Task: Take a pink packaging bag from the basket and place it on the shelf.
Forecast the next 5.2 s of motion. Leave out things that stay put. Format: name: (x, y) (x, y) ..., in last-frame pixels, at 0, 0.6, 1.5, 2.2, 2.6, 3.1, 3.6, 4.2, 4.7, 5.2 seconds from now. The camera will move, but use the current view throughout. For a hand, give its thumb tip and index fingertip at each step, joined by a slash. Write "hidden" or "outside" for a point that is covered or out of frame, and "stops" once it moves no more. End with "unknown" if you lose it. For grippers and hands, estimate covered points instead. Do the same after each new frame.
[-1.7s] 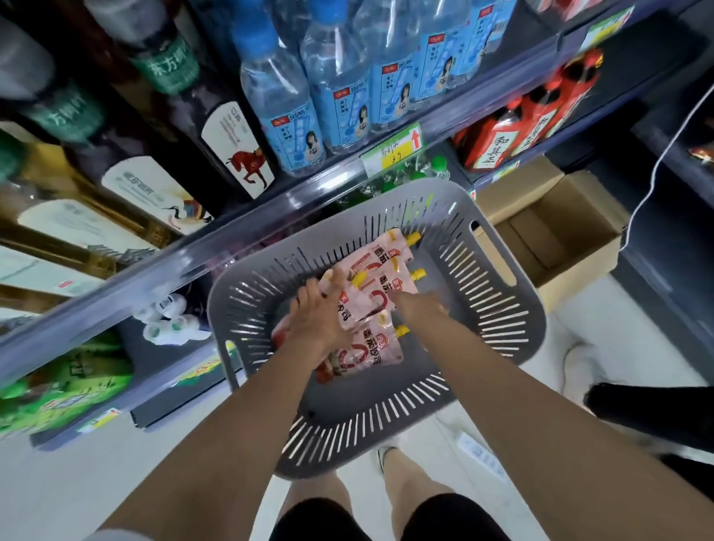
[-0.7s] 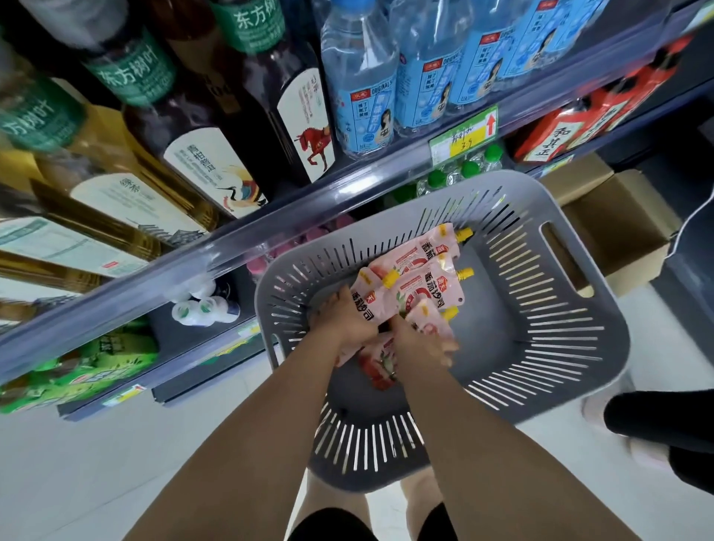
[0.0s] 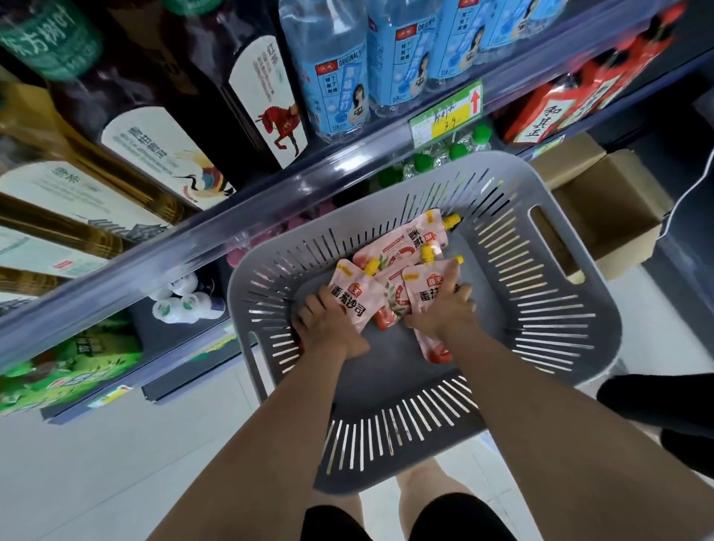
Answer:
pink ketchup pouch with yellow cap: (347, 305) (364, 299) hidden hidden hidden hidden hidden hidden hidden hidden
pink ketchup pouch with yellow cap: (433, 305) (438, 277) outside hidden hidden hidden hidden hidden hidden hidden
left hand: (358, 344)/(322, 286) (387, 335)/(340, 292) unknown
right hand: (402, 318)/(457, 258) (404, 295)/(455, 239) unknown

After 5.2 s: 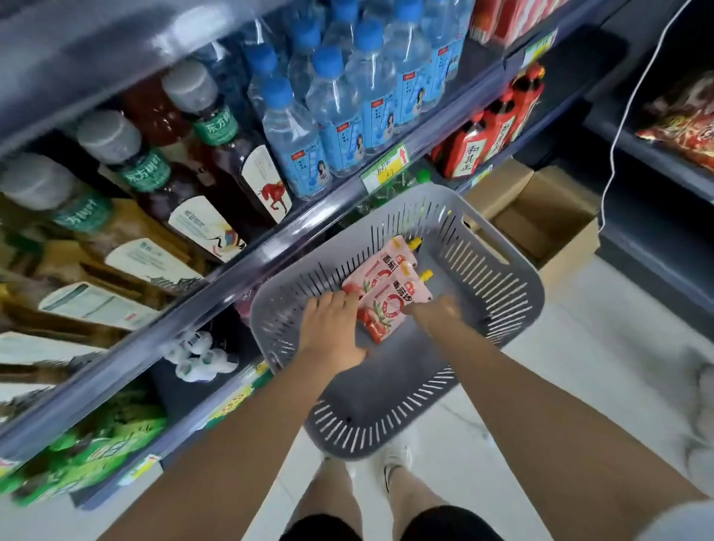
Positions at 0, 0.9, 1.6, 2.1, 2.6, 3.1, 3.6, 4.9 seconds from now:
pink ketchup pouch with yellow cap: (378, 269) (378, 269) (382, 283) (379, 304) (374, 306) (326, 294) outside outside
pink ketchup pouch with yellow cap: (393, 302) (395, 302) (427, 309) (432, 301) (435, 283) (437, 274) outside hidden
left hand: (374, 348)/(354, 285) (368, 325)/(353, 277) (379, 325)/(368, 274) (401, 330)/(372, 282) (393, 339)/(354, 294) (326, 383)/(278, 313) unknown
right hand: (398, 309)/(444, 301) (364, 303)/(428, 287) (393, 322)/(455, 308) (404, 313)/(442, 312) (414, 314)/(469, 284) (386, 323)/(482, 288) outside unknown

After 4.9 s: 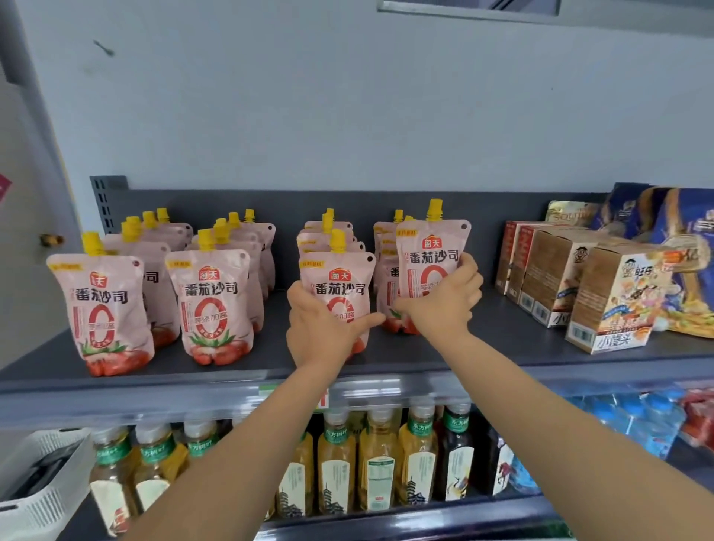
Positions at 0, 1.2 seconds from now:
pink ketchup pouch with yellow cap: (431, 271) (423, 298)
left hand: (385, 314)/(307, 286) (359, 338)/(300, 284)
right hand: (393, 299)/(459, 257) (375, 317)/(454, 274)

